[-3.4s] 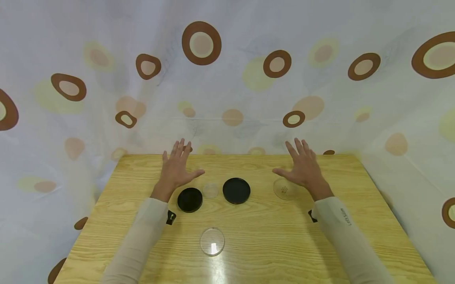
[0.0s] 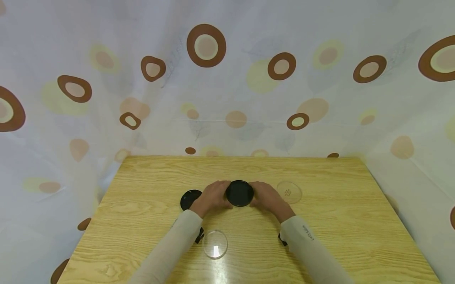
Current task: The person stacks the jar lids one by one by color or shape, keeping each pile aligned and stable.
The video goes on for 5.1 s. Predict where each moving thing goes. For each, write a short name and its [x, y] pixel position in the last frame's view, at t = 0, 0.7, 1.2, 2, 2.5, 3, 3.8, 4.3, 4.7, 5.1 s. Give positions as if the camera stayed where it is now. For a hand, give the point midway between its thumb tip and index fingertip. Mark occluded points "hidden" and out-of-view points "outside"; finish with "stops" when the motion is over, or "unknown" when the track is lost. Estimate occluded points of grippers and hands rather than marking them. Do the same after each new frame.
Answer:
large black lid: [240, 193] [239, 194] [240, 196] [241, 205] [241, 213] [244, 219] [245, 224] [244, 226] [236, 228] [236, 228]
left hand: [238, 194] [238, 192] [239, 194] [240, 203] [240, 210] [242, 216] unknown
right hand: [252, 195] [251, 194] [252, 196] [252, 204] [252, 211] [254, 217] [254, 221] [255, 221] [255, 216] [251, 209]

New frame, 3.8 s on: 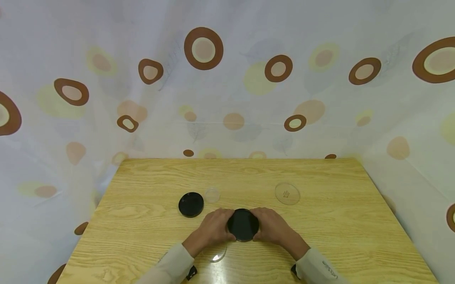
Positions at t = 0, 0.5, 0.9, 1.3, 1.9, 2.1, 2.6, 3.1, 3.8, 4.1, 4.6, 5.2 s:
large black lid: [243, 225] [241, 227] [233, 228] stops
right hand: [253, 223] [254, 223] [254, 218] [249, 211] [237, 202] [233, 200] [226, 196] [219, 195] [210, 197] [208, 198] [206, 202] [205, 203]

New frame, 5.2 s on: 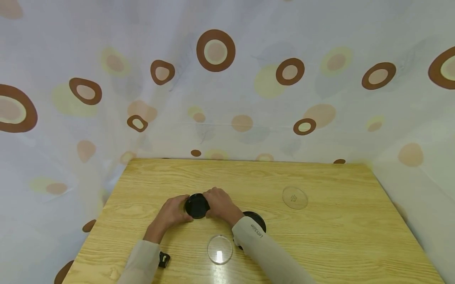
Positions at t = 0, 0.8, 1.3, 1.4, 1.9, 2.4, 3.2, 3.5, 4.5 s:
small black lid: [197, 206] [197, 206] [198, 205] [198, 205] [201, 205] [204, 205] [214, 207] [217, 208] [230, 210]
right hand: [212, 204] [211, 203] [211, 202] [212, 201] [215, 201] [217, 200] [226, 203] [229, 203] [240, 206]

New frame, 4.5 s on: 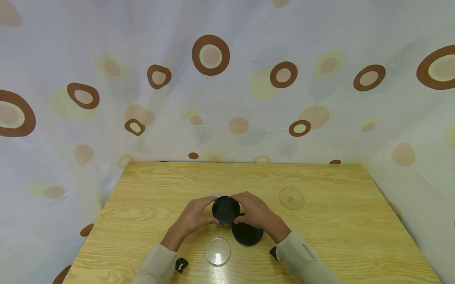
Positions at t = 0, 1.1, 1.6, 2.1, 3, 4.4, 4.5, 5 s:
small black lid: [226, 210] [239, 218] [244, 221] [246, 223] [249, 225] [250, 226] [254, 227] [254, 227]
left hand: [224, 207] [236, 214] [240, 218] [243, 220] [246, 225] [247, 224] [247, 223] [249, 220]
right hand: [237, 207] [248, 213] [252, 217] [255, 220] [257, 225] [263, 221] [265, 222] [274, 223]

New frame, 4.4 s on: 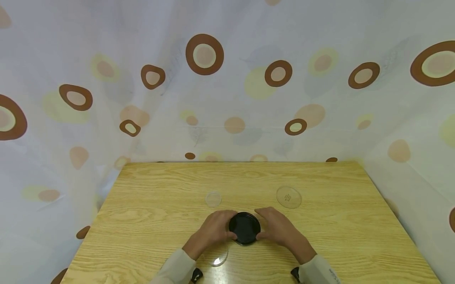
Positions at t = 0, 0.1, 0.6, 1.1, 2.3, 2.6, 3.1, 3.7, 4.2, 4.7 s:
left hand: [244, 224] [244, 223] [245, 219] [251, 214] [273, 200] [276, 197] [280, 197] [282, 193] stops
right hand: [260, 221] [262, 221] [271, 222] [281, 219] [297, 204] [299, 202] [303, 199] [305, 195] [304, 196] [301, 197]

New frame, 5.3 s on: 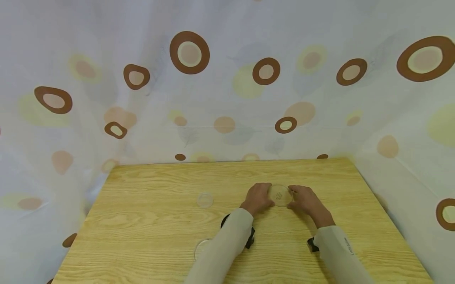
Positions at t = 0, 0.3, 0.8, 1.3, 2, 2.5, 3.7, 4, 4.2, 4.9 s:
clear lid with center mark: [280, 196] [280, 196] [280, 195] [280, 197] [277, 201] [274, 207] [273, 224] stops
left hand: [277, 192] [277, 192] [277, 192] [277, 193] [273, 197] [270, 203] [268, 219] [268, 221] [268, 222] [263, 218]
right hand: [291, 195] [291, 195] [291, 195] [291, 196] [287, 201] [285, 207] [283, 221] [283, 223] [283, 225] [284, 221]

